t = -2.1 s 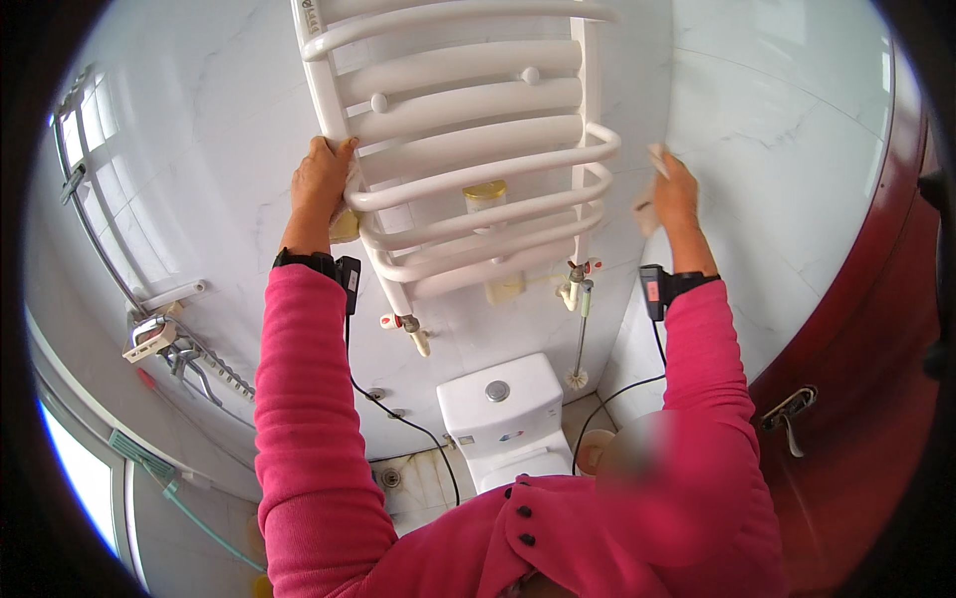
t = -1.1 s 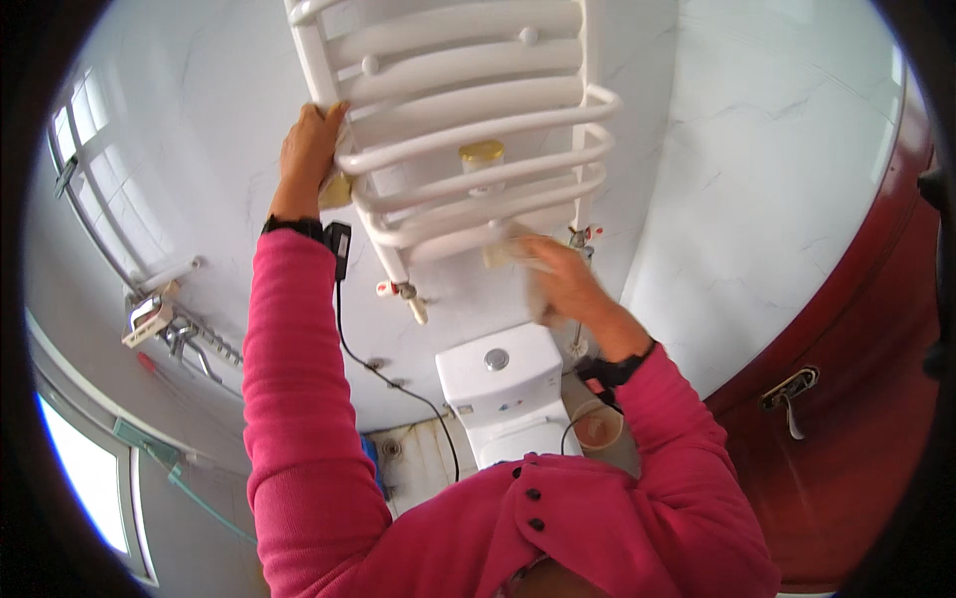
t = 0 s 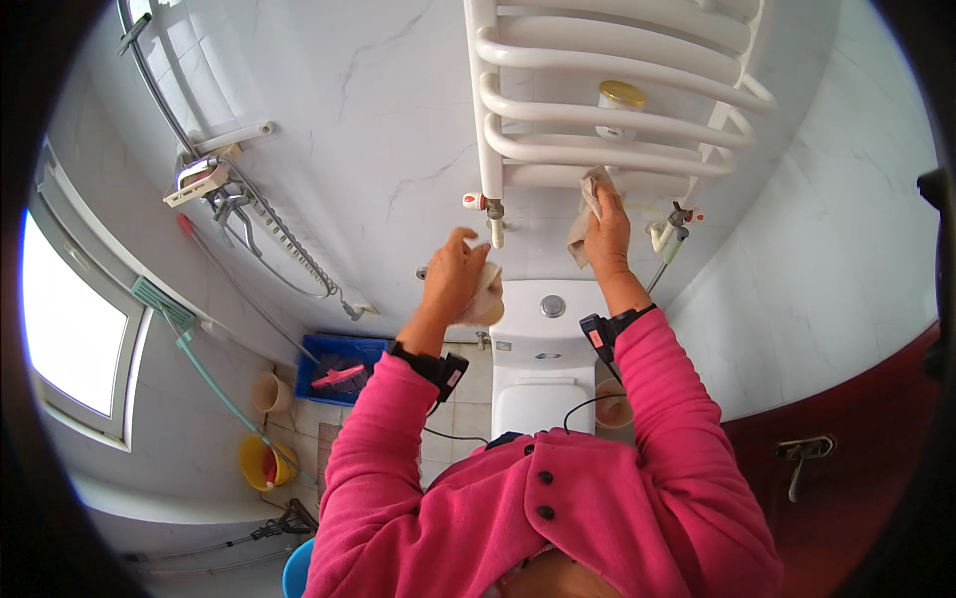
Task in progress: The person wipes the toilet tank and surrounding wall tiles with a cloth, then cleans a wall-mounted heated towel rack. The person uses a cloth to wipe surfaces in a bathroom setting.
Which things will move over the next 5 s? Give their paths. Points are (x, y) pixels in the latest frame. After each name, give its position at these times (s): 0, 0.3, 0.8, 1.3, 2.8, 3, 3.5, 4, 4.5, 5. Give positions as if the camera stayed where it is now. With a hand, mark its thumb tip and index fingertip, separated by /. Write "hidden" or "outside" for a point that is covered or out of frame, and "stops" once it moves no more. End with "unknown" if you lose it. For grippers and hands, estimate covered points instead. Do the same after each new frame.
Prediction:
cream and yellow cloth: (482, 296) (487, 216) (481, 202) (485, 204) (484, 204) (487, 204) (482, 202) (481, 204) (470, 202) (471, 205)
small beige cloth: (587, 217) (568, 203) (510, 201) (580, 173) hidden (549, 185) (598, 221) (665, 217) (659, 226) (660, 199)
left hand: (483, 245)/(473, 238) (496, 165)/(469, 153) (494, 145)/(472, 146) (495, 153)/(473, 148) (493, 151)/(474, 148) (493, 151)/(474, 149) (493, 145)/(472, 146) (492, 148)/(472, 142) (481, 143)/(469, 129) (484, 143)/(470, 134)
right hand: (595, 207)/(596, 181) (579, 193)/(583, 165) (510, 195)/(506, 168) (583, 182)/(582, 154) (554, 159)/(551, 145) (543, 155)/(536, 136) (606, 217)/(602, 195) (672, 164)/(670, 137) (665, 229)/(676, 202) (659, 193)/(663, 173)

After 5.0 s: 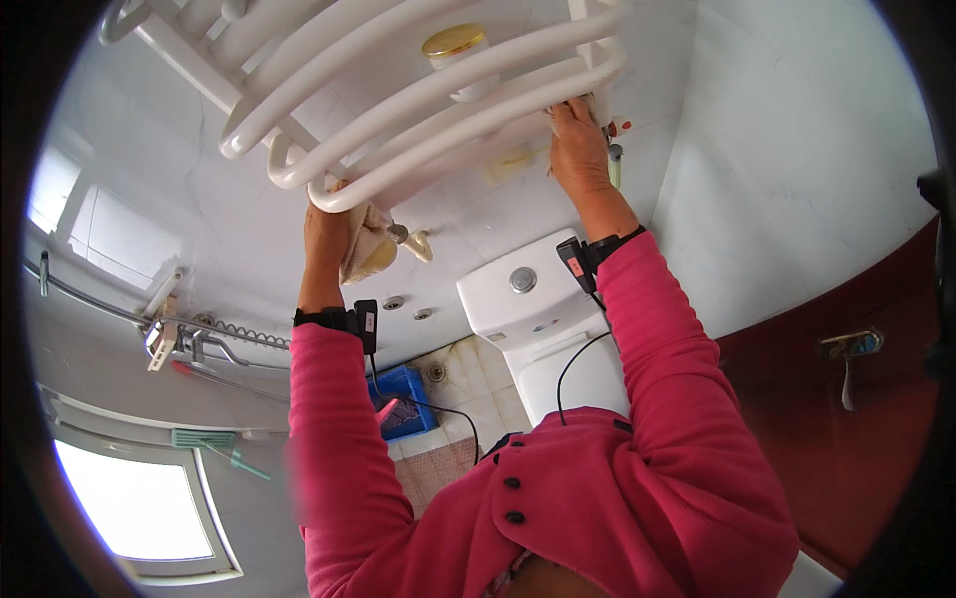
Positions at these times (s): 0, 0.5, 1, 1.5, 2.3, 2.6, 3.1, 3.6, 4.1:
small beige cloth: (565, 132) (565, 126) (498, 166) (481, 208) (389, 220) (439, 260) (434, 174) (374, 204) (432, 182)
left hand: (344, 182)/(335, 174) (346, 184)/(325, 175) (351, 179)/(336, 184) (356, 171)/(344, 181) (357, 174)/(345, 179) (362, 176)/(353, 176) stops
right hand: (560, 125)/(554, 101) (555, 130)/(546, 111) (517, 152)/(504, 127) (502, 197)/(482, 167) (394, 201)/(386, 176) (446, 233)/(433, 210) (428, 137)/(423, 111) (362, 191)/(359, 158) (425, 140)/(420, 119)

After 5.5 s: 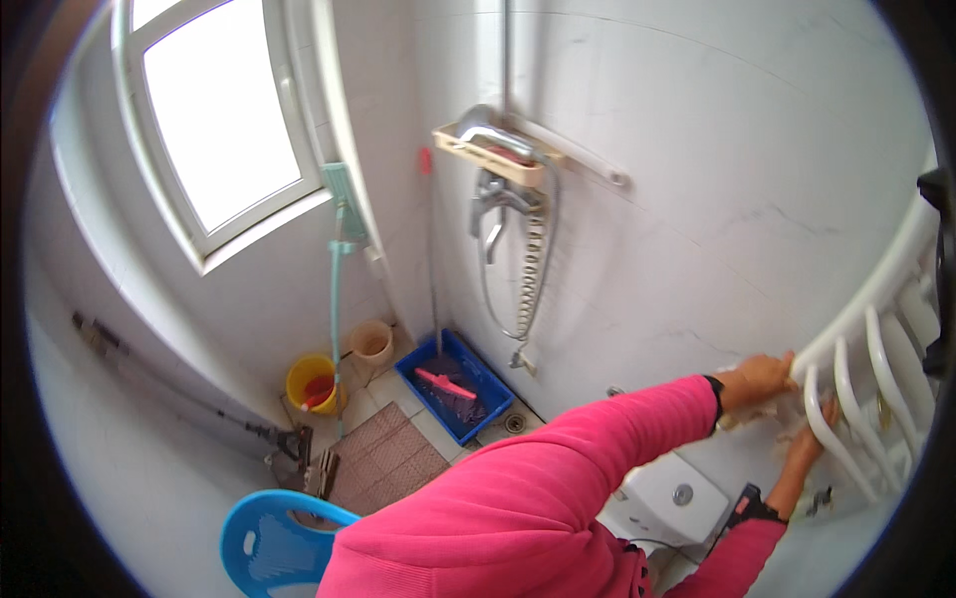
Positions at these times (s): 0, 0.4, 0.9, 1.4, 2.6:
cream and yellow cloth: (747, 411) (749, 404) (432, 413) (413, 448) (430, 421)
small beige cloth: (789, 446) (788, 426) (810, 446) (803, 451) (783, 390)
left hand: (791, 388)/(784, 361) (763, 394)/(757, 379) (449, 384)/(449, 390) (424, 436)/(424, 435) (452, 414)/(443, 416)
right hand: (819, 404)/(831, 391) (820, 393)/(831, 382) (838, 416)/(849, 403) (835, 419)/(847, 410) (796, 383)/(806, 371)

